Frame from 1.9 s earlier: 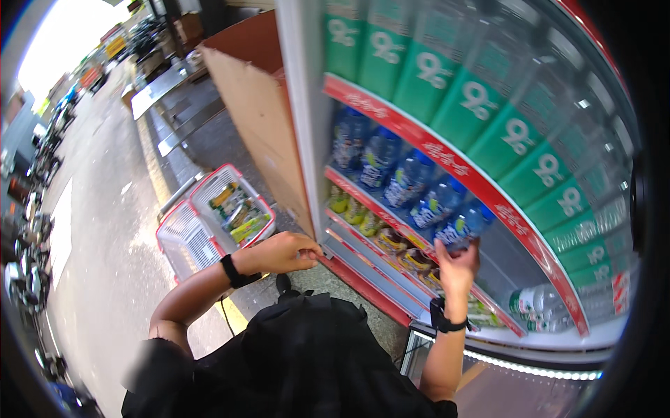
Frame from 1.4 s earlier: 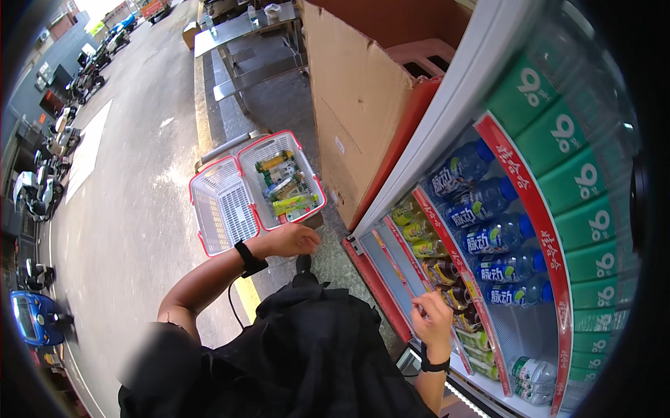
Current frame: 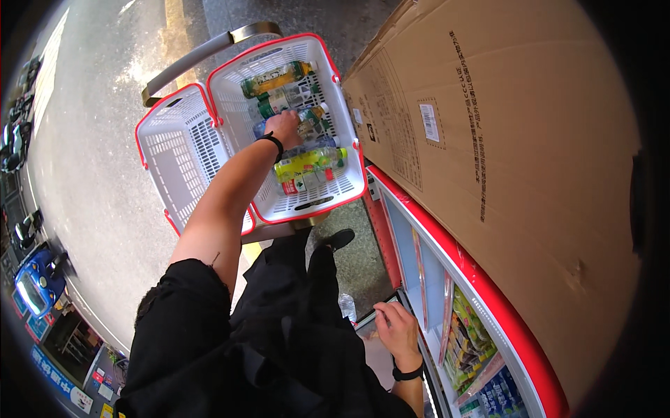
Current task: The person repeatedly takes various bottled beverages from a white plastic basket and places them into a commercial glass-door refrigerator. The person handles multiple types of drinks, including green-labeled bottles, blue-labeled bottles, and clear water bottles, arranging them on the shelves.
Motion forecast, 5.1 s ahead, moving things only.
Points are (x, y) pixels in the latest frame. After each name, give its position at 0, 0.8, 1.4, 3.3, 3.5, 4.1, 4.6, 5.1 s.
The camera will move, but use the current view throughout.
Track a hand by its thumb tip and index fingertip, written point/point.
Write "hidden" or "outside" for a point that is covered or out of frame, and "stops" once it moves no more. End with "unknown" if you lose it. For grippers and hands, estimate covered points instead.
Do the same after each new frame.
yellow-green tea bottle with lime cap: (310, 164) (310, 164) (315, 160) outside outside outside (486, 417) (489, 398)
amber tea bottle with green label and white cap: (301, 116) (277, 111) stops
left hand: (297, 140)/(292, 119) (290, 124)/(294, 117) (306, 177)/(304, 150) (420, 403)/(442, 404) (437, 411)/(458, 416) (443, 401)/(465, 395) (429, 380)/(447, 367) (400, 337)/(411, 321)
right hand: (379, 312)/(378, 307) (380, 310)/(380, 305) (376, 310)/(375, 304) (408, 409)/(438, 415) (419, 415)/outside (478, 408)/(496, 406) (488, 400)/(502, 394) (485, 390)/(504, 388)

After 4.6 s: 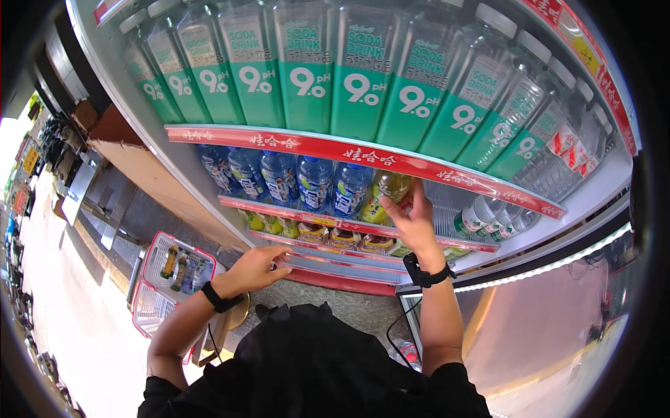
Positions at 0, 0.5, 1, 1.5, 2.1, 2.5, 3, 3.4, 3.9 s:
yellow-green tea bottle with lime cap: (384, 196) (398, 196) (383, 196) stops
amber tea bottle with green label and white cap: (180, 272) (180, 272) (180, 272) (180, 272) (183, 274) (193, 284) (217, 271) (310, 282) (413, 264)
left hand: (290, 272)/(291, 252) (256, 280)/(256, 269) (216, 297)/(216, 297) (192, 293)/(188, 289) (195, 288)/(190, 290) (199, 289)/(209, 300) (229, 302)/(224, 285) (294, 284)/(307, 256) (348, 269)/(362, 254)
right hand: (381, 198)/(400, 174) (409, 204)/(433, 169) (284, 268)/(286, 263) (233, 284)/(230, 280) (224, 288)/(223, 284) (227, 287)/(226, 284) (238, 295)/(241, 278) (302, 293)/(309, 257) (389, 267)/(427, 251)

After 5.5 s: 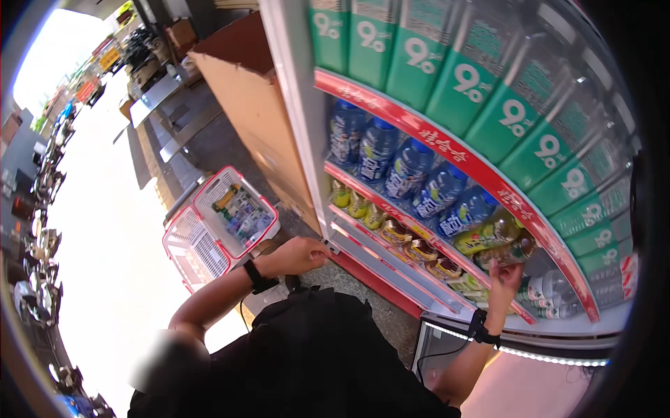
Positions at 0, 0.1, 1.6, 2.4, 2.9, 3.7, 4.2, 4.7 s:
amber tea bottle with green label and white cap: (225, 199) (225, 199) (226, 201) (232, 219) (267, 234) (438, 278) (487, 312) (524, 276)
left hand: (323, 262)/(325, 256) (321, 261)/(324, 256) (228, 219)/(221, 211) (237, 227)/(235, 237) (267, 262)/(266, 258) (401, 292)/(415, 260) (447, 300)/(468, 275) (398, 278)/(404, 267)
right hand: (492, 258)/(509, 247) (496, 264)/(517, 252) (311, 258)/(312, 256) (318, 258)/(319, 256) (295, 256)/(300, 242) (420, 296)/(440, 267) (450, 309)/(491, 298) (500, 272)/(530, 271)

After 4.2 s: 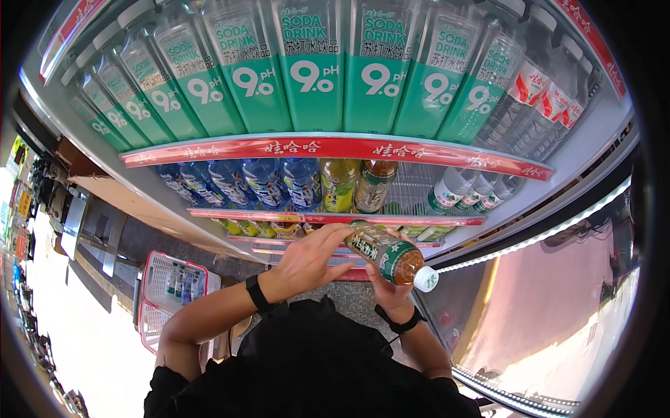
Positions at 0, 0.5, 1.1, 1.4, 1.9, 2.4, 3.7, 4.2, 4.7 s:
amber tea bottle with green label and white cap: (387, 255) (418, 194) (409, 185) (411, 186) (403, 190) stops
left hand: (351, 263)/(352, 230) (300, 268)/(299, 255) (272, 275)/(271, 267) (268, 275)/(266, 268) (251, 282)/(248, 274) (215, 320)/(213, 315) (204, 313)/(204, 313) (210, 306)/(210, 306) (221, 289)/(219, 288)
right hand: (363, 268)/(399, 235) (398, 204)/(436, 182) (400, 191)/(429, 165) (404, 193)/(428, 167) (422, 202)/(444, 186) (331, 256)/(332, 253) (147, 246)/(159, 214) unknown

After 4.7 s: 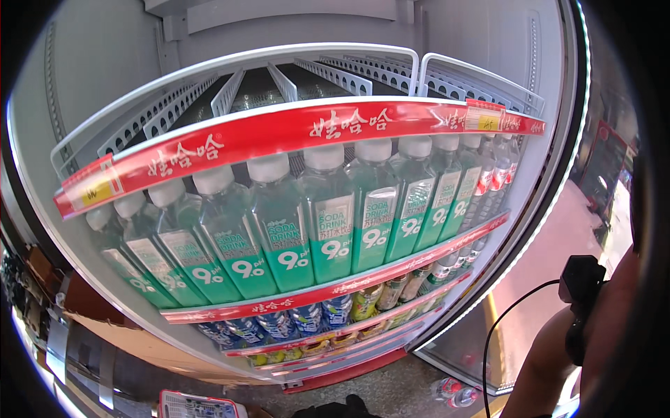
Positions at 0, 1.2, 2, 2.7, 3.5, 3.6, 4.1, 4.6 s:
clear soda water bottle with teal 9.0 label: (463, 193) (463, 193) (447, 195) (495, 224) (295, 365) (295, 371) (271, 385) (262, 391)
left hand: (257, 417)/(254, 417) outside (258, 410)/(256, 407) (262, 391)/(255, 383) (309, 388)/(298, 367) (308, 392)/(297, 371) (290, 398)/(280, 378) (282, 406)/(267, 387)
right hand: (529, 411)/(544, 406) (528, 194)/(531, 205) (446, 149)/(465, 145) (504, 211)/(534, 193) (285, 374)/(303, 346) (288, 384)/(300, 353) (435, 212)/(445, 193) (416, 218)/(431, 195)

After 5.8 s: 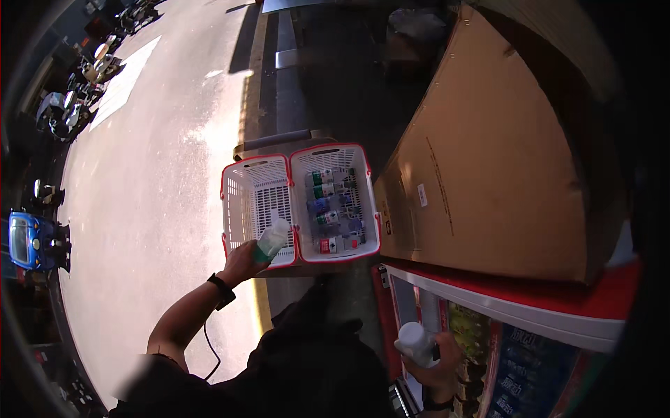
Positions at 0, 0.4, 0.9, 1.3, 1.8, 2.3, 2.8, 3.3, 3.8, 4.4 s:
clear soda water bottle with teal 9.0 label: (270, 242) (273, 249) (280, 258) (275, 249) (275, 249) (275, 249) (275, 249) (275, 249) hidden hidden
clear soda water bottle with teal 9.0 label: (417, 344) (392, 297) (382, 276) (360, 279) (291, 275) (269, 236) (270, 243) (273, 241) hidden hidden
left hand: (269, 262)/(259, 248) (259, 254)/(259, 249) (269, 262)/(270, 256) (296, 266)/(293, 258) (292, 286)/(293, 258) (256, 244)/(256, 238) (268, 250)/(269, 240) (278, 265)/(276, 263) (379, 331)/(382, 329) outside
right hand: (405, 359)/(429, 338) (384, 329)/(406, 303) (381, 308)/(397, 284) (365, 305)/(370, 277) (329, 291)/(329, 266) (364, 283)/(362, 284) (371, 297)/(368, 299) (389, 357)/(388, 353) outside unknown

